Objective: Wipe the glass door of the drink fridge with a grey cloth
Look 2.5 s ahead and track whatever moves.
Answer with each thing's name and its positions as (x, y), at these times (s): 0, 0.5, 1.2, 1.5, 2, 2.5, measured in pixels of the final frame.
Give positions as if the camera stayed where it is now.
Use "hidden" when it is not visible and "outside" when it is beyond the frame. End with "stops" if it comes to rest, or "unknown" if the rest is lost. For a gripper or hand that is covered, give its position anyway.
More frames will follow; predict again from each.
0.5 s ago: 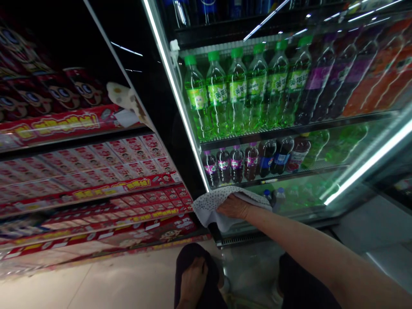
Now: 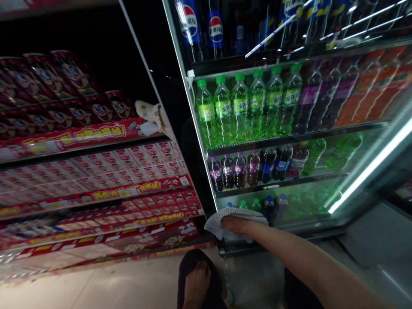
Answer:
grey cleaning cloth: (234, 223) (225, 205) (201, 160) (212, 183) (220, 209) hidden

